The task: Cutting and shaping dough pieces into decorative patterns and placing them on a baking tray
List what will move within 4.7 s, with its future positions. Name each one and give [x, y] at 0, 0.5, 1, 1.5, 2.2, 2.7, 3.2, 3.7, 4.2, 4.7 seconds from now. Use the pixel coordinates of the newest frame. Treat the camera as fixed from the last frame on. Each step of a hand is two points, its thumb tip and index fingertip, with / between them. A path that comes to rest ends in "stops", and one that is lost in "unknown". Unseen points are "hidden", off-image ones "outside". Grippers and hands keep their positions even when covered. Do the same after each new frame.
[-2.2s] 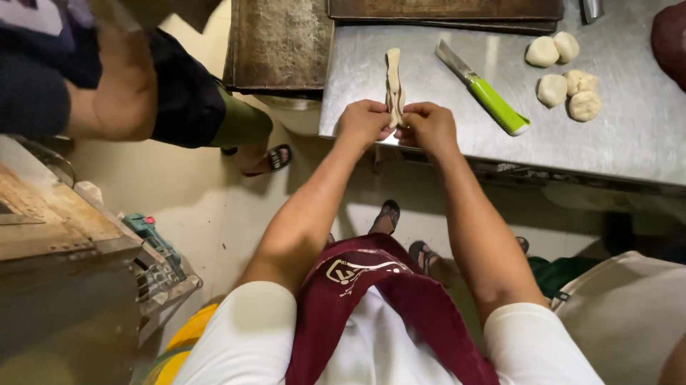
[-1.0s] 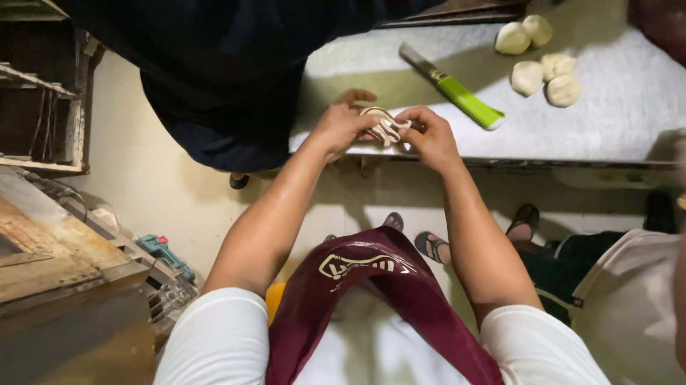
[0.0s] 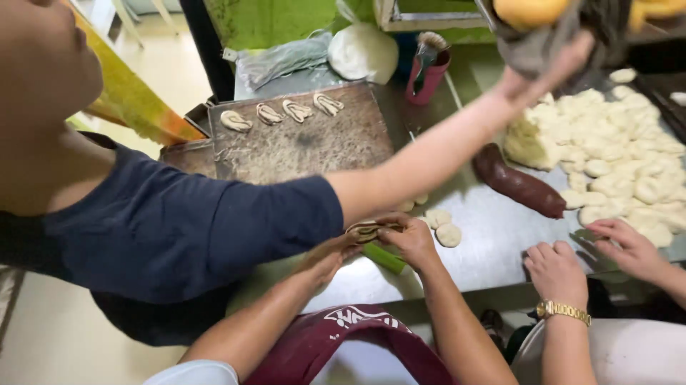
green-handled knife: [377, 255] [377, 255] [377, 255] [377, 255] [377, 255] [377, 255] [377, 255] [372, 248] [325, 284] [344, 292]
filled dough piece: [368, 229] [376, 222] [355, 91] [337, 62] hidden hidden hidden hidden hidden hidden
filled dough piece: hidden hidden hidden hidden [434, 173] [382, 221] [298, 255] [311, 251] stops
left hand: [362, 234]/[361, 222] [366, 212]/[365, 205] [353, 97]/[351, 94] [314, 90]/[332, 87] [321, 125]/[331, 104] [284, 271]/[280, 254] [323, 284]/[323, 269] [337, 281]/[318, 242] [306, 281]/[305, 258] [312, 277]/[303, 265]
right hand: [378, 233]/[381, 220] [391, 229]/[393, 216] [374, 117]/[375, 108] [343, 106]/[342, 91] [431, 172]/[430, 161] [388, 215]/[385, 195] [282, 240]/[278, 220] [377, 265]/[363, 241] [324, 304]/[312, 263] [341, 317]/[328, 277]

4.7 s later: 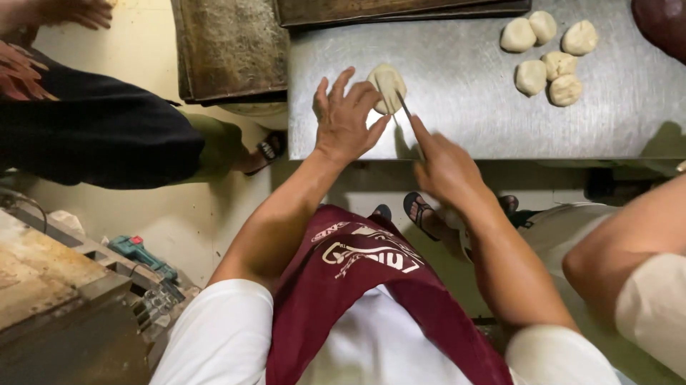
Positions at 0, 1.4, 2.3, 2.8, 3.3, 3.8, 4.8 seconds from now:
green-handled knife: [420, 139] [457, 69] stops
filled dough piece: [387, 88] [380, 86] [393, 111] [414, 103] outside outside hidden
left hand: [388, 117]/[379, 99] [386, 125]/[378, 120] [390, 106]/[386, 98] [406, 97]/[404, 77] outside outside [359, 154]/[348, 128]
right hand: [421, 164]/[412, 117] [390, 129]/[387, 121] [418, 113]/[411, 105] [430, 118]/[433, 97] outside outside [496, 97]/[486, 64]

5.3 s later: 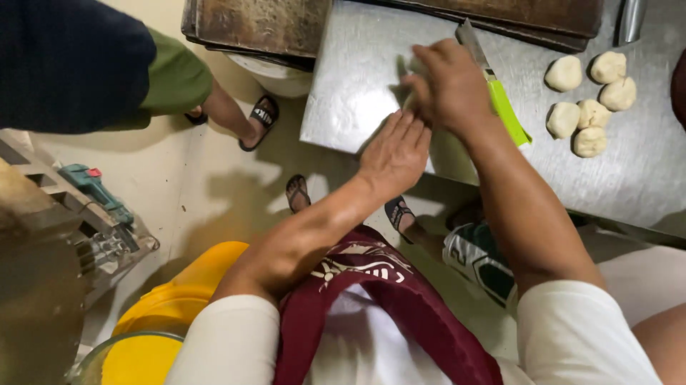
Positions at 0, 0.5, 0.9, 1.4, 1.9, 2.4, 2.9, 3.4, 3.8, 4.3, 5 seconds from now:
green-handled knife: [494, 88] [494, 78] [438, 156] [419, 165] [440, 163] [492, 110] [500, 98] stops
filled dough piece: [413, 104] [428, 96] [423, 113] [419, 114] [430, 109] [423, 88] [416, 91] [414, 105] [429, 125] [426, 90] outside
left hand: [426, 148]/[428, 121] [440, 159]/[441, 103] [400, 135]/[407, 103] [397, 143]/[404, 114] [427, 135]/[424, 119] [420, 99]/[403, 78] [409, 133]/[400, 119] [411, 143]/[389, 112] [419, 129]/[421, 111] [426, 75]/[412, 59] outside
right hand: [407, 76]/[413, 48] [498, 112]/[499, 71] [437, 187]/[445, 131] [422, 210]/[424, 161] [448, 195]/[443, 144] [460, 141]/[472, 107] [411, 134]/[413, 126] [419, 65]/[417, 44] [444, 135]/[442, 117] [443, 96]/[438, 81] outside

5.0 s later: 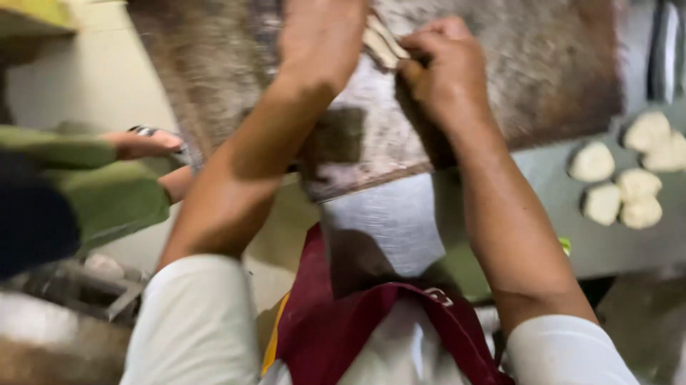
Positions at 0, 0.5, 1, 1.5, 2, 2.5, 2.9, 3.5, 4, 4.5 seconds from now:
green-handled knife: [522, 220] [522, 220] [522, 220] [522, 220] [519, 212] [487, 321] [442, 288] [465, 305] [480, 305] [526, 244]
filled dough piece: [383, 42] [408, 55] [408, 55] [408, 55] [408, 55] hidden hidden hidden hidden hidden
filled dough piece: [592, 163] [594, 164] [442, 256] [435, 253] [451, 261] [452, 263] [441, 252] [445, 260] [455, 263] [436, 233]
left hand: [348, 10]/[350, 24] [503, 214]/[498, 157] [450, 300]/[452, 281] [461, 293]/[456, 263] [471, 300]/[456, 260] [439, 281]/[430, 261] [422, 279]/[430, 256] [432, 283]/[432, 266] [446, 270]/[444, 271] [428, 244]/[410, 231]
right hand: [403, 63]/[403, 38] [597, 175]/[622, 142] [443, 255]/[442, 238] [393, 235]/[399, 225] [527, 242]/[526, 218] [493, 346]/[500, 302] [445, 317]/[445, 276] [468, 343]/[467, 305] [505, 346]/[490, 313] [479, 264]/[482, 252]

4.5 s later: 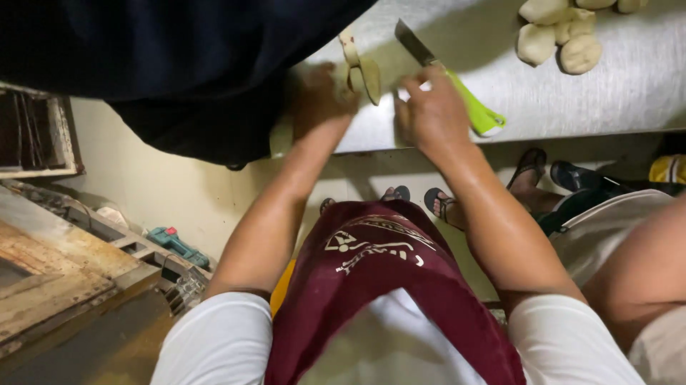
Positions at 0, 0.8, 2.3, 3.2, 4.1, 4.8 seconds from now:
filled dough piece: [359, 66] [342, 95] [360, 104] outside outside hidden
filled dough piece: hidden hidden hidden outside outside [353, 85]
left hand: [353, 81]/[334, 63] [344, 122]/[341, 106] [357, 98]/[366, 79] outside outside [389, 123]/[378, 104]
right hand: [400, 97]/[400, 77] [356, 127]/[351, 121] [383, 121]/[382, 111] outside outside [338, 66]/[334, 40]

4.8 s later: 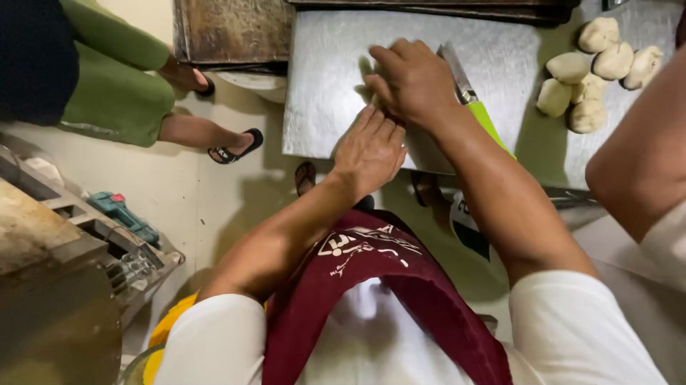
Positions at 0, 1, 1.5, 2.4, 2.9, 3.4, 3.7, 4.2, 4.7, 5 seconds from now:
green-handled knife: [474, 104] [412, 167] [389, 140] [430, 139] [452, 139] [490, 103] stops
filled dough piece: [384, 107] [391, 106] [388, 101] [386, 106] [384, 108] [386, 111] [388, 113] [387, 123] [398, 121] [399, 134]
left hand: [408, 150]/[400, 128] [376, 149]/[371, 109] [374, 156]/[376, 120] [397, 125]/[393, 122] [373, 60]/[371, 70] [369, 116]/[365, 115] [379, 128]/[374, 113] [392, 145]/[380, 118] [402, 105]/[394, 91] [393, 127]/[389, 115]
right hand: [369, 82]/[371, 55] [413, 192]/[413, 138] [390, 169]/[390, 116] [409, 180]/[408, 126] [458, 168]/[449, 124] [406, 113]/[414, 113] [398, 128]/[395, 121] [401, 104]/[402, 98] [420, 122]/[420, 114] [419, 145]/[415, 132]

